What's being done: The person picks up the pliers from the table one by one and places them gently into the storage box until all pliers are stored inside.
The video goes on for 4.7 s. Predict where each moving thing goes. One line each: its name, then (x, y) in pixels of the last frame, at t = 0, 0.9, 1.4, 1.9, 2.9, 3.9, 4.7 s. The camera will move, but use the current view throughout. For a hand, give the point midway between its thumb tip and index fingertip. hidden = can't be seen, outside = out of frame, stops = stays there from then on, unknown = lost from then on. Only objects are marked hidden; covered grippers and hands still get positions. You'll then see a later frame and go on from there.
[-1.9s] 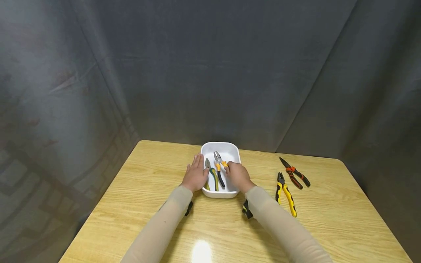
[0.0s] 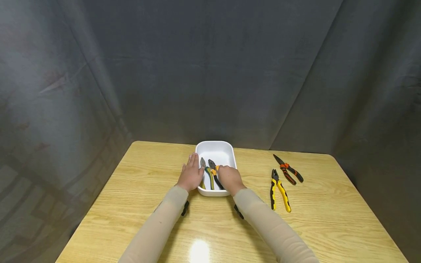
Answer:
right hand: (224, 175) (224, 175) (224, 175) (224, 173) (220, 173) (224, 165) (229, 166)

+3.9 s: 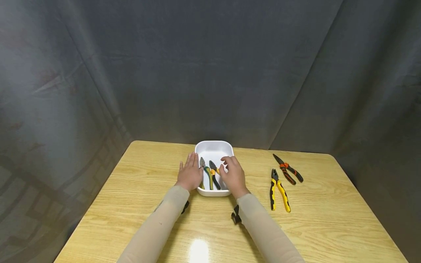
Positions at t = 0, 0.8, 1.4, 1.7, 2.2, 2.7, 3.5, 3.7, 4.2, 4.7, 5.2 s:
right hand: (224, 165) (228, 166) (231, 170) (238, 170) (245, 169) (253, 171) (264, 173) (267, 174) (273, 175) (277, 176) (281, 179)

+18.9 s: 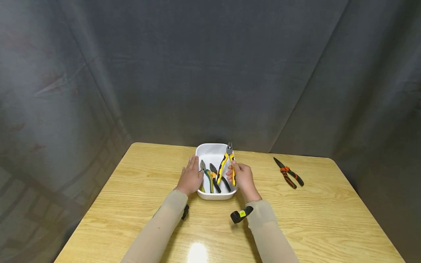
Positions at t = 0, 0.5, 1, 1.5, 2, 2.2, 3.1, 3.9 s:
yellow and black pliers: (228, 159) (225, 157) (222, 156) (220, 157) (220, 160) (219, 160) (219, 162) (219, 164)
right hand: (234, 166) (230, 163) (227, 161) (226, 163) (226, 165) stops

